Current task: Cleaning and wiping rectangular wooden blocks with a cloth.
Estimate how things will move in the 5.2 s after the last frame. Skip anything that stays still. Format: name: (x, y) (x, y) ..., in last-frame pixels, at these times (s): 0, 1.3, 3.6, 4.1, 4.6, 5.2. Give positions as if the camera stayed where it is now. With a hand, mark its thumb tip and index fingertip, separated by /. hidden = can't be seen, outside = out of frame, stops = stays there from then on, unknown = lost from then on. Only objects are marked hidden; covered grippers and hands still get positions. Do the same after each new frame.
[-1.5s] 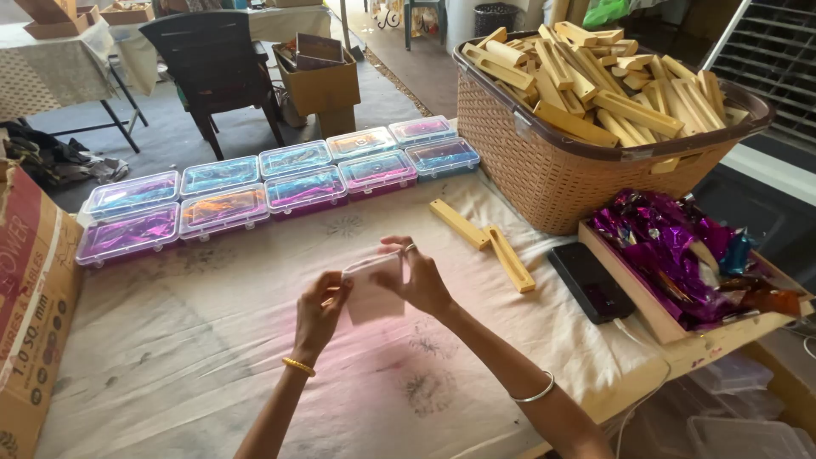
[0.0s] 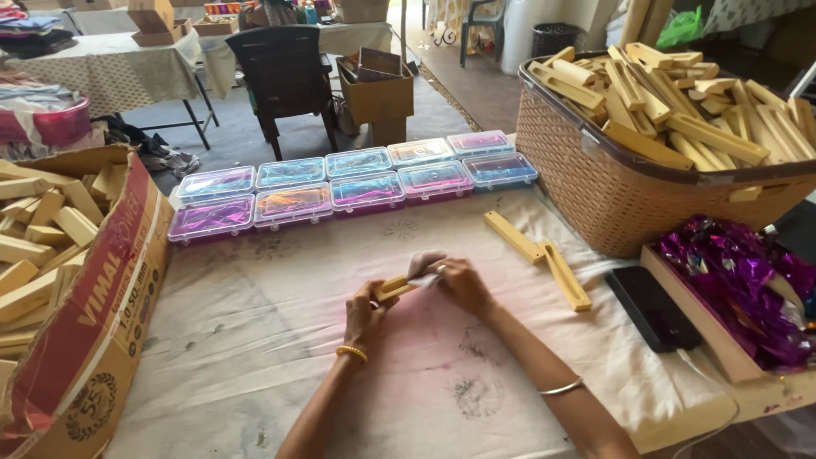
small pale pink cloth: (426, 266) (417, 284) (444, 267) (437, 275) (439, 273) (446, 259)
grooved rectangular wooden block: (403, 283) (427, 279) (452, 275) (446, 282) (447, 278) (454, 266)
left hand: (396, 296)/(384, 280) (405, 306)/(400, 283) unknown
right hand: (435, 281)/(424, 274) (422, 299)/(420, 296) (450, 286)/(439, 281) (436, 300)/(431, 285) (426, 309)/(432, 284) (450, 288)/(442, 273)

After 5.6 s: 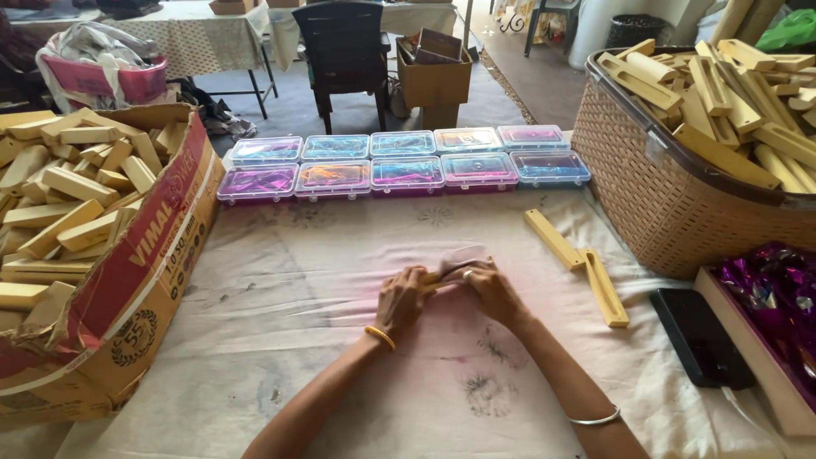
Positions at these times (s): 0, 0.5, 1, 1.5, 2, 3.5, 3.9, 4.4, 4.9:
small pale pink cloth: (462, 263) (461, 262) (469, 246) (461, 248) (464, 248) (435, 255) (428, 269) (446, 256) (445, 245)
grooved rectangular wooden block: (446, 274) (442, 278) (446, 268) (439, 268) (444, 268) (422, 275) (434, 275) (433, 275) (444, 257)
left hand: (435, 288)/(423, 268) (436, 289)/(427, 269) (429, 291)/(426, 267) (425, 292)/(417, 276) (431, 294)/(423, 271) (413, 297)/(403, 277) (419, 303)/(412, 284) (417, 301)/(412, 277) (429, 275)/(421, 256)
right hand: (461, 281)/(447, 279) (452, 281)/(448, 277) (474, 265)/(466, 254) (454, 256)/(457, 246) (459, 259)/(464, 248) (428, 269)/(433, 266) (421, 290)/(422, 285) (441, 266)/(440, 259) (438, 267)/(440, 266)

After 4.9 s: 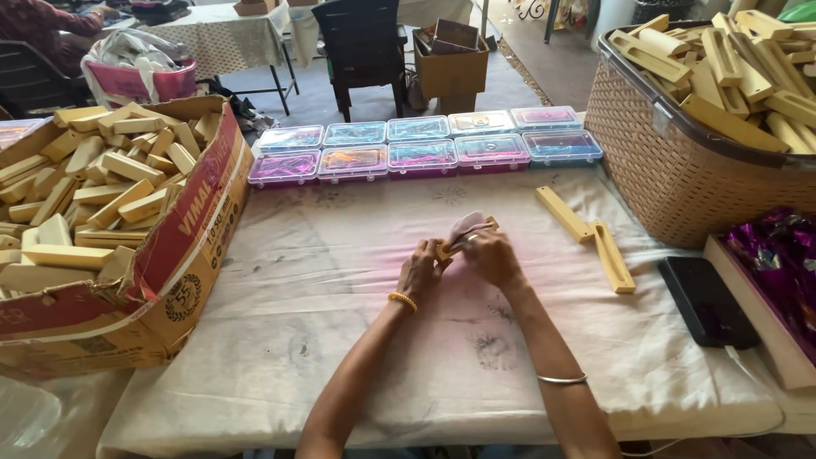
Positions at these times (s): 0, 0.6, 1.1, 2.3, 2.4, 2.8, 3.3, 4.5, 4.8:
small pale pink cloth: (465, 229) (482, 225) (479, 227) (470, 234) (453, 237) (467, 237) (472, 232) (441, 242) (466, 243)
grooved rectangular wooden block: (464, 241) (461, 242) (454, 240) (458, 247) (444, 249) (458, 247) (458, 246) (454, 245) (440, 249)
left hand: (450, 259)/(442, 241) (448, 258)/(440, 239) (440, 249)/(433, 231) (434, 243)/(432, 249) (438, 249)/(437, 251) (440, 250)/(435, 248) (437, 247)/(433, 249) (435, 257)/(429, 249) (420, 247)/(418, 246)
right hand: (459, 250)/(460, 250) (476, 240)/(476, 235) (472, 237)/(468, 240) (474, 245)/(476, 238) (461, 245)/(458, 243) (476, 241)/(471, 229) (479, 238)/(477, 225) (453, 245)/(450, 233) (458, 244)/(459, 249)

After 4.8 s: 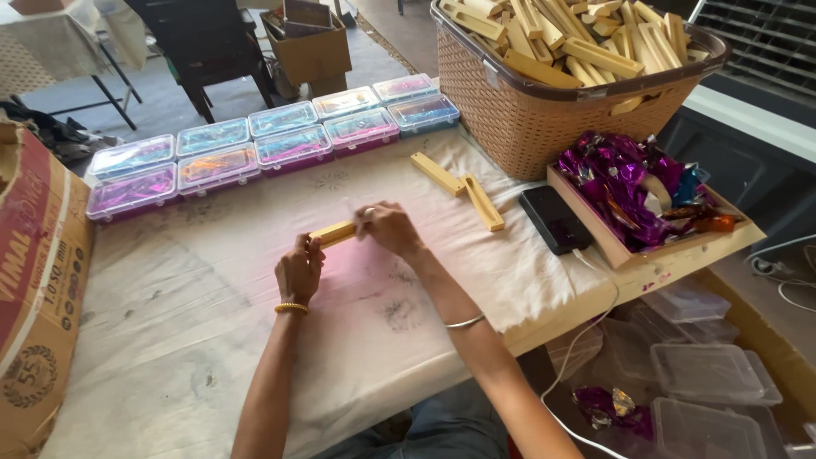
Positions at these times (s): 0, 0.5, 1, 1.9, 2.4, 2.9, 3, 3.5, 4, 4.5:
small pale pink cloth: (362, 222) (359, 222) (362, 219) (326, 239) (337, 246) (373, 218) (349, 234) (368, 226) stops
grooved rectangular wooden block: (338, 233) (336, 233) (342, 232) (359, 227) (361, 228) (354, 234) (358, 232) (352, 240) stops
left hand: (317, 237)/(315, 236) (317, 238)/(312, 235) (323, 238)/(317, 238) (328, 245)/(321, 241) (327, 244)/(320, 243) (334, 245)/(321, 245) (337, 246)/(322, 245) (341, 254)/(324, 248) (341, 256)/(324, 250) (334, 250)/(325, 250)
right hand: (355, 225)/(356, 229) (354, 222)/(354, 230) (356, 222)/(357, 223) (335, 247)/(329, 230) (349, 253)/(337, 232) (378, 216)/(379, 217) (353, 228)/(349, 222) (363, 222)/(363, 221) (361, 226)/(357, 223) (364, 236)/(368, 245)

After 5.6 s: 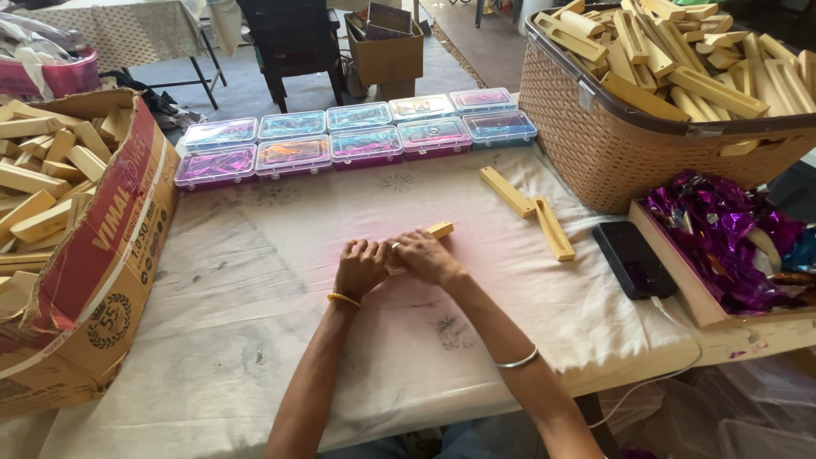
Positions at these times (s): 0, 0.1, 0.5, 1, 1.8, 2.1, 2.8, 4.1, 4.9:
small pale pink cloth: (391, 259) (410, 243) (420, 239) (433, 235) (431, 238) (430, 240) (431, 230) (424, 233) (417, 236)
grooved rectangular wooden block: (418, 241) (417, 239) (420, 243) (415, 244) (417, 247) (411, 244) (410, 241) (413, 247) (402, 246)
left hand: (385, 251)/(380, 244) (388, 251)/(387, 231) (388, 251)/(394, 231) (396, 254)/(393, 237) (385, 256)/(386, 229) (392, 252)/(380, 240) (401, 254)/(384, 246) (406, 244)/(397, 255) (395, 241)/(390, 249)
right hand: (396, 265)/(388, 247) (408, 249)/(396, 231) (394, 259)/(397, 247) (431, 229)/(433, 229) (398, 252)/(398, 249) (421, 247)/(414, 231) (430, 236)/(431, 221) (428, 219)/(431, 220) (414, 230)/(422, 222)

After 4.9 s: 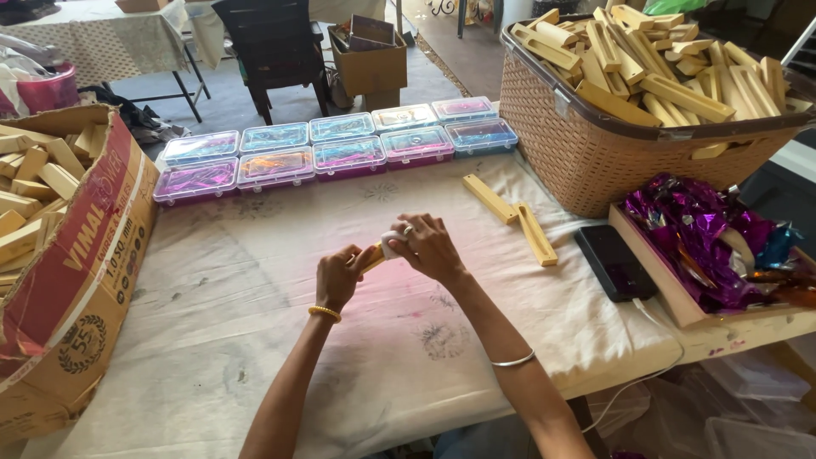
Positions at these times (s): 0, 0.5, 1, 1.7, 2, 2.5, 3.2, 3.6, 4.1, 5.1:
small pale pink cloth: (393, 244) (397, 223) (404, 223) (412, 227) (426, 219) (384, 239) (390, 252) (385, 248) (411, 232) (416, 229)
grooved rectangular wooden block: (380, 254) (385, 254) (394, 250) (403, 253) (399, 247) (399, 249) (386, 245) stops
left hand: (372, 249)/(368, 257) (376, 249)/(381, 264) (387, 257)/(387, 263) (393, 261)/(396, 280) (387, 263)/(377, 245) (380, 263)/(368, 244) (374, 258)/(364, 240) (380, 264)/(371, 242) (378, 262)/(370, 242) (375, 255)/(365, 229)
right hand: (390, 238)/(398, 230) (409, 220)/(395, 213) (409, 209)/(408, 222) (414, 210)/(413, 227) (430, 205)/(433, 216) (383, 246)/(372, 244) (389, 265)/(384, 244) (389, 252)/(382, 246) (416, 235)/(417, 228) (412, 231)/(414, 227)

